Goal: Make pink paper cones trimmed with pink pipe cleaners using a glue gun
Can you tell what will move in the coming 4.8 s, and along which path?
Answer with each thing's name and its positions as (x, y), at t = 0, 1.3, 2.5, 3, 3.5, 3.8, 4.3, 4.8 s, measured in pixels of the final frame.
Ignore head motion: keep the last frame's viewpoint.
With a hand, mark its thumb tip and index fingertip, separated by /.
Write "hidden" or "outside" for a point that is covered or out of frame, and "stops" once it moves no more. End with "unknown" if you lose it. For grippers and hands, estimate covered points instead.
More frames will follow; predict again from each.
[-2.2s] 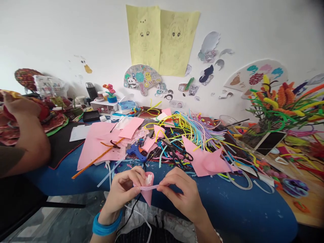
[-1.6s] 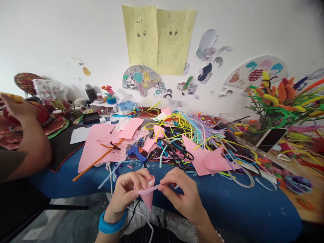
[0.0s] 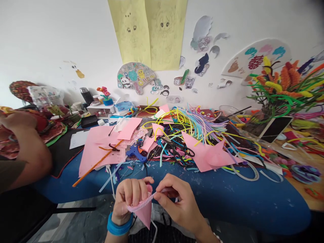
pink paper cone: (144, 210) (141, 211) (160, 196) (157, 184) (158, 190) (159, 195) (157, 198) (155, 206)
pale pink pipe cleaner: (146, 201) (149, 205) (160, 188) (159, 190) (158, 191) (158, 192) (156, 197) (156, 203)
crumpled white tissue: hidden (141, 200) (158, 184) (156, 181) (156, 180) (157, 182) hidden hidden
left hand: (131, 211)/(125, 203) (129, 208)/(128, 201) (155, 188)/(155, 193) (151, 189)/(150, 193) (151, 196)/(150, 199) (150, 198)/(151, 200) (146, 202)/(147, 206) (143, 210)/(141, 212)
right hand: (153, 195)/(157, 196) (157, 203)/(150, 202) (168, 186)/(161, 185) (170, 193)/(169, 197) (165, 189)/(168, 194) (165, 188)/(167, 193) (161, 192)/(165, 193) (160, 197)/(163, 198)

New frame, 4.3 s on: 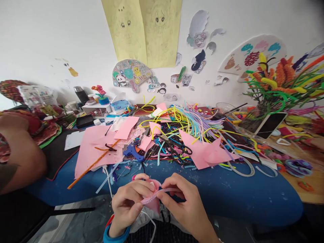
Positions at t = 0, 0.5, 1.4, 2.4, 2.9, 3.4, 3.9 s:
pink paper cone: (153, 198) (152, 206) (158, 190) (155, 186) (157, 183) (159, 182) (153, 167)
pale pink pipe cleaner: (152, 197) (152, 203) (153, 193) (152, 192) (158, 187) (158, 185) (159, 166)
crumpled white tissue: hidden hidden hidden (156, 180) (157, 177) (159, 175) (151, 160)
left hand: (143, 203)/(143, 207) (139, 211)/(138, 213) (157, 195)/(159, 190) (155, 191)/(156, 192) (157, 186)/(158, 190) (160, 190)/(162, 184) (149, 167)/(153, 166)
right hand: (158, 192)/(162, 193) (156, 197)/(159, 197) (161, 192)/(161, 196) (160, 192)/(159, 198) (165, 190)/(158, 194) (167, 184)/(161, 186) (178, 156)/(177, 150)

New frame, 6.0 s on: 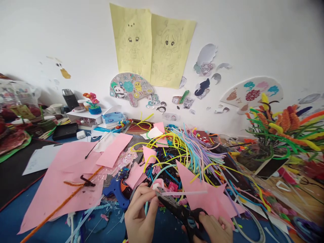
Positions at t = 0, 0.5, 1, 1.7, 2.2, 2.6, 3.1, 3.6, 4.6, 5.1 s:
pink paper cone: (158, 189) (159, 192) (163, 195) (164, 227) (169, 215) (171, 219) (171, 227) outside (175, 206) (183, 207)
pale pink pipe cleaner: (167, 194) (159, 187) (161, 190) (162, 213) (168, 222) (167, 229) (177, 234) (181, 221) (170, 217) (176, 218)
crumpled white tissue: (157, 186) (156, 185) (158, 185) (164, 197) (170, 208) (172, 216) hidden hidden hidden hidden
left hand: (156, 197)/(159, 195) (158, 193)/(162, 192) (157, 193)/(161, 191) (162, 207)/(165, 220) (167, 220)/(171, 222) (163, 232)/(177, 239) outside/(162, 206) (170, 222)/(173, 222) (174, 214)/(171, 192) (172, 199)/(182, 193)

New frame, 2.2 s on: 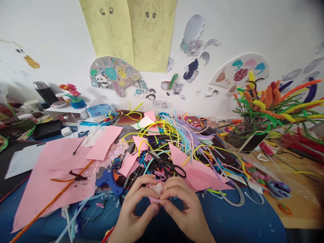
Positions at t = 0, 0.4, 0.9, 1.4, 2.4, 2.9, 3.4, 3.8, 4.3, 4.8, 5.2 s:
pink paper cone: (156, 195) (159, 198) (157, 205) (170, 217) (164, 186) (171, 186) (184, 205) (146, 193) (145, 209) (154, 229) (156, 210)
pale pink pipe cleaner: (156, 201) (155, 206) (163, 209) (168, 198) (160, 196) (165, 197) (179, 215) (146, 206) (137, 210) (162, 210) (158, 208)
crumpled white tissue: (158, 188) (160, 195) hidden hidden hidden hidden hidden hidden hidden (166, 199) (162, 185)
left hand: (155, 200)/(159, 201) (153, 210)/(165, 214) (156, 223)/(149, 188) (158, 200)/(161, 200) (162, 193)/(161, 175) (161, 180)/(171, 174) (174, 175)/(192, 177) (135, 170)/(154, 157) (137, 187)/(148, 174) (148, 211)/(160, 207) (161, 210)/(165, 205)
right hand: (161, 198)/(160, 204) (169, 206)/(163, 200) (163, 214)/(157, 208) (176, 208)/(170, 204) (174, 188)/(162, 186) (170, 190)/(174, 168) (194, 216)/(196, 181) (190, 223)/(197, 189) (157, 207)/(157, 200) (163, 215)/(163, 216) (162, 210)/(161, 214)

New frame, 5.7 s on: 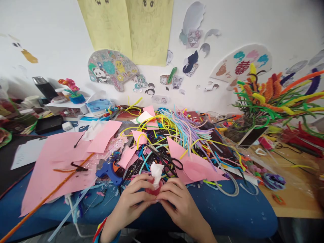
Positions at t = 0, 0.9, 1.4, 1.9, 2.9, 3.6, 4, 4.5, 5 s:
pink paper cone: (153, 190) (149, 194) (146, 191) (151, 186) (147, 190) (145, 198) (152, 208) (148, 213) (145, 211)
pale pink pipe cleaner: (152, 193) (148, 190) (139, 182) (144, 183) (141, 184) (147, 212) (148, 218) (142, 218) (139, 214)
crumpled white tissue: (156, 173) (174, 179) (166, 202) (172, 202) (167, 202) (170, 196) (152, 200) (147, 206) (142, 212)
left hand: (154, 199)/(157, 201) (144, 196)/(146, 197) (138, 186)/(134, 188) (148, 196)/(140, 175) (140, 188)/(141, 194) (152, 203)/(138, 178) (156, 214)/(151, 185) (157, 220)/(155, 185) (154, 216)/(155, 181)
right hand: (160, 199)/(157, 201) (176, 178)/(177, 172) (152, 203)/(153, 193) (159, 196)/(156, 191) (155, 200)/(152, 195) (169, 202)/(172, 192) (161, 229)/(153, 207) outside/(142, 220) outside/(136, 214)

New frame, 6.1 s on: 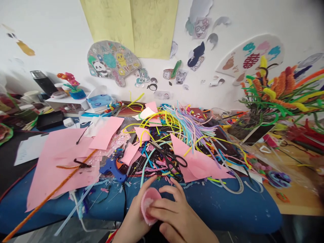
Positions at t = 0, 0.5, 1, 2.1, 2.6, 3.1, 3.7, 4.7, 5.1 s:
pink paper cone: (151, 206) (149, 192) (154, 193) (156, 191) (161, 215) (158, 211) (163, 208) (156, 209) hidden
pale pink pipe cleaner: (144, 211) (150, 201) (152, 195) (151, 189) (158, 210) (157, 208) (163, 209) (157, 221) hidden
crumpled white tissue: (149, 205) (150, 194) hidden hidden hidden hidden hidden (156, 207) hidden
left hand: (160, 209)/(156, 176) (157, 199)/(149, 178) (150, 198)/(153, 192) (148, 196)/(152, 196) (146, 214)/(151, 216) (154, 209)/(159, 201) (160, 206)/(161, 210) (160, 224)/(156, 227) unknown
right hand: (156, 231)/(147, 216) (150, 208)/(153, 182) (154, 207)/(153, 190) (161, 199)/(156, 185) (168, 204)/(168, 201) (166, 206)/(166, 211) (169, 204)/(167, 209) (157, 216)/(156, 224) (157, 211)/(151, 194)

